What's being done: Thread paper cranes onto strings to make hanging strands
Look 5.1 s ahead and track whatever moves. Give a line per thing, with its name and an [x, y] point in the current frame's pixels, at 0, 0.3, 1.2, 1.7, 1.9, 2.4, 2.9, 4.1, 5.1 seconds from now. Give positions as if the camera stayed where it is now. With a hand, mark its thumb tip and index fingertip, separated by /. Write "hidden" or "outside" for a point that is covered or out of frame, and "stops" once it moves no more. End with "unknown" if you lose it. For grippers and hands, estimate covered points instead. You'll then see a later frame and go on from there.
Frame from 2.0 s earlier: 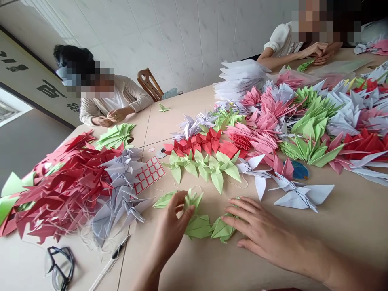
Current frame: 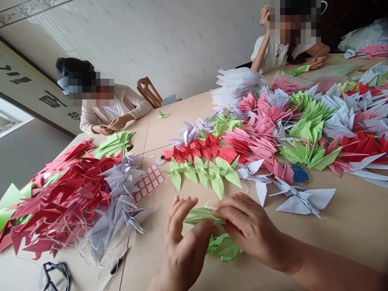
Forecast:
strand of green paper cranes: [212, 230] [212, 228] [209, 229] [216, 225] [218, 225] [215, 228] [214, 229] [214, 234] [223, 233]
left hand: [201, 225]/[208, 223] [192, 220]/[193, 219] [204, 238]/[195, 218] [210, 237]/[213, 232] [212, 234]/[214, 230] [204, 230]/[205, 233] [200, 227]/[199, 226] [184, 200]/[175, 197] [242, 250]/[237, 231]
right hand: [228, 213]/[214, 218] [226, 209]/[214, 210] [215, 222]/[205, 207] [218, 208]/[223, 219] [218, 209]/[224, 221] [218, 211]/[224, 223] [217, 210]/[221, 221] [235, 203]/[228, 195] [261, 234]/[257, 235]

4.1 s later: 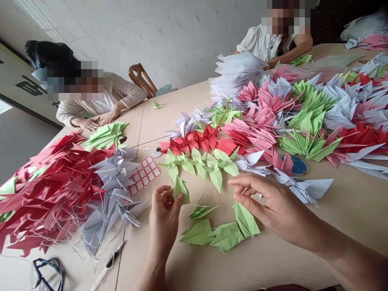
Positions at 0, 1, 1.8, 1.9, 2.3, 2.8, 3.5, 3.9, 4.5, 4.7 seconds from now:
strand of green paper cranes: [212, 226] [222, 225] [226, 229] [226, 229] [233, 232] [227, 230] [223, 222] [224, 222] [236, 227] [241, 228]
left hand: [181, 193]/[171, 190] [241, 242]/[237, 223] [244, 248]/[249, 243] [243, 247]/[250, 244] [230, 227]/[233, 234] [237, 234]/[231, 224] [226, 231]/[231, 223] [228, 231]/[232, 226] [234, 249]/[257, 244] [235, 249]/[253, 237]
right hand: [236, 195]/[228, 187] [260, 225]/[256, 226] [263, 230]/[261, 242] [261, 231]/[260, 243] [259, 238]/[258, 248] [261, 229]/[263, 237] [260, 218]/[264, 222] [265, 222]/[269, 225] [267, 229]/[270, 233] [269, 231]/[269, 233]

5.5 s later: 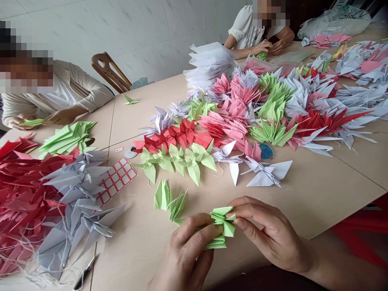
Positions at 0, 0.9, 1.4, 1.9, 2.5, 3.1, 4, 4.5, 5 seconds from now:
strand of green paper cranes: [213, 221] [202, 217] [201, 219] [203, 229] [202, 229] [195, 225] [194, 223] [201, 223] [198, 224]
left hand: [205, 241]/[227, 230] [197, 225]/[191, 204] [203, 226]/[186, 192] [203, 221]/[200, 221] [207, 229]/[201, 208] [191, 215]/[187, 216] [185, 213]/[182, 215] [219, 253]/[214, 216] [189, 223]/[188, 206]
right hand: [237, 218]/[227, 222] [221, 206]/[212, 206] [210, 211]/[205, 213] [223, 219]/[208, 208] [226, 232]/[203, 211] [215, 219]/[226, 231] [221, 218]/[215, 213] [228, 215]/[227, 217] unknown

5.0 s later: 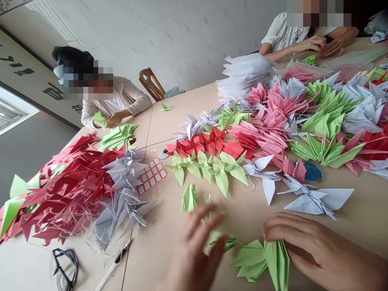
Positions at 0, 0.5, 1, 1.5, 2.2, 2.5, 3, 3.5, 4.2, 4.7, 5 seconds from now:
strand of green paper cranes: [225, 235] [221, 235] [224, 237] [225, 237] [222, 230] [223, 230] [223, 231] [215, 233] [209, 228] stops
left hand: [219, 231]/[220, 214] [191, 203]/[189, 199] [198, 214]/[202, 214] [201, 220]/[212, 220] [201, 224]/[211, 228] [201, 226]/[211, 230] [198, 217]/[200, 217] [185, 200]/[182, 200] [173, 192]/[170, 187] [183, 205]/[181, 196] [176, 200]/[173, 193]

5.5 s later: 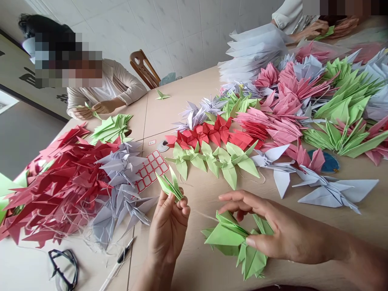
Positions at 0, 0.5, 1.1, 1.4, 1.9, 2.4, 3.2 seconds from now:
strand of green paper cranes: [226, 231] [234, 223] [234, 222] [234, 223] [234, 222] [238, 226] [242, 229]
left hand: [177, 193]/[173, 189] [175, 194]/[170, 190] [167, 191]/[163, 187] [162, 190]/[157, 186] [161, 190]/[157, 186] [191, 203]/[189, 200] [201, 204]/[198, 206]
right hand: [251, 242]/[219, 200] [247, 226]/[223, 191] [240, 217]/[220, 187] [241, 221]/[220, 190] [244, 221]/[218, 191] [233, 214]/[222, 194] [258, 192]/[254, 205]

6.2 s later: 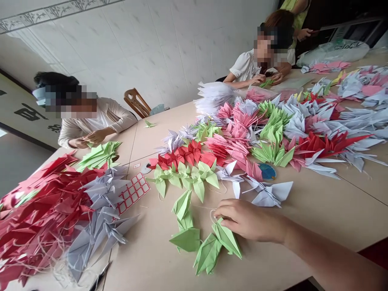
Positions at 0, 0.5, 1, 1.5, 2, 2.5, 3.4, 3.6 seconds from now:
strand of green paper cranes: [200, 236] [202, 232] [205, 238] [197, 239] [194, 240] [194, 241] [190, 220] [192, 220]
right hand: [222, 221]/[215, 224] [222, 218]/[214, 219] [231, 218]/[215, 226] [226, 241]/[211, 237] [223, 217]/[215, 215] [216, 217]/[222, 228] [229, 194]/[229, 207] [231, 199]/[234, 212]

